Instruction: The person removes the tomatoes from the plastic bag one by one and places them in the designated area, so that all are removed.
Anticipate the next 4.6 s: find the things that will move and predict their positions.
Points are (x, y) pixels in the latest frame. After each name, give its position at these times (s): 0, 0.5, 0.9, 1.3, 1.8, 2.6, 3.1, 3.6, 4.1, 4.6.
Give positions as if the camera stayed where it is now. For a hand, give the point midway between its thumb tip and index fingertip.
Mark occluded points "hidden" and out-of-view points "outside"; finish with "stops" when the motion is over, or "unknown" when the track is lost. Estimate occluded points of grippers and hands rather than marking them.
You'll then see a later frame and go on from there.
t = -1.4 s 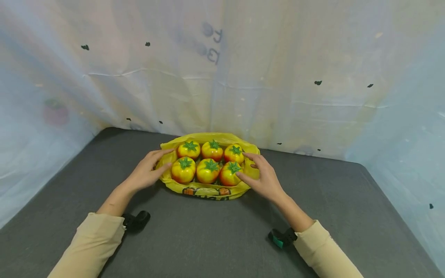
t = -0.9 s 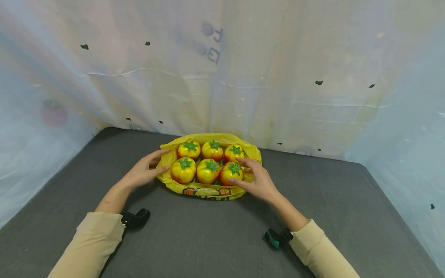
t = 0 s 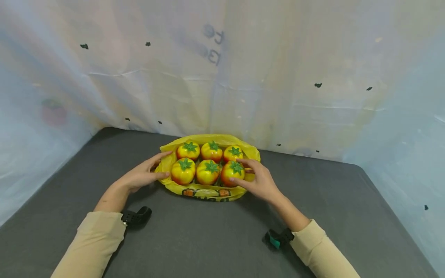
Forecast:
yellow-red tomato: (233, 173) (247, 162) (260, 157) (269, 155) (273, 158) stops
right hand: (231, 172) (246, 160) (259, 155) (269, 153) (273, 154) (276, 156) (276, 151) (256, 145) (236, 146) (231, 151)

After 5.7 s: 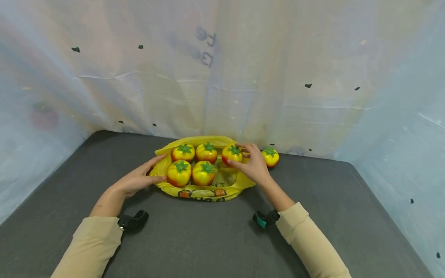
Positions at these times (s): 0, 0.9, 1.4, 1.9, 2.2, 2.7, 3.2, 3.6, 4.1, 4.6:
yellow-red tomato: (232, 155) (260, 150) (274, 151) (287, 153) (290, 156) (294, 161) stops
right hand: (229, 153) (257, 148) (271, 149) (284, 152) (288, 154) (293, 159) (293, 161) (293, 160) (290, 148) (271, 145)

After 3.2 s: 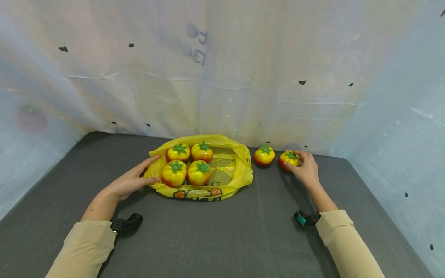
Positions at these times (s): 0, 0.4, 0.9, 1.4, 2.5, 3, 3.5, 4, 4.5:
right hand: (289, 158) (289, 157) (286, 145) (267, 143) (236, 154) (223, 158) (205, 166) (197, 168) (196, 171)

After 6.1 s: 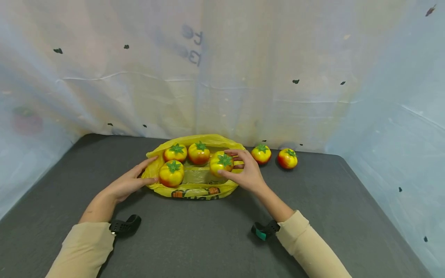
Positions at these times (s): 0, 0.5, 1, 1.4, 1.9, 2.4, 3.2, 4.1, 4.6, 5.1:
yellow-red tomato: (221, 164) (233, 163) (246, 164) (254, 166) (267, 170) (282, 173) (297, 177) (309, 169) (311, 164) (312, 161)
right hand: (220, 162) (232, 161) (245, 162) (253, 164) (266, 167) (281, 170) (297, 174) (309, 167) (312, 161) (313, 157)

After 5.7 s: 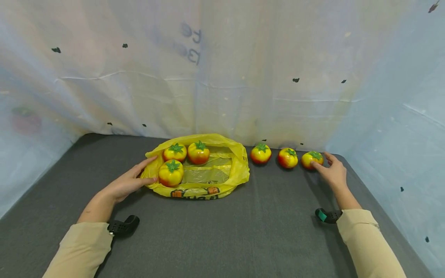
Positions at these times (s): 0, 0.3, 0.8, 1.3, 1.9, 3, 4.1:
right hand: (317, 156) (317, 153) (305, 147) (287, 145) (270, 146) (242, 147) (213, 148)

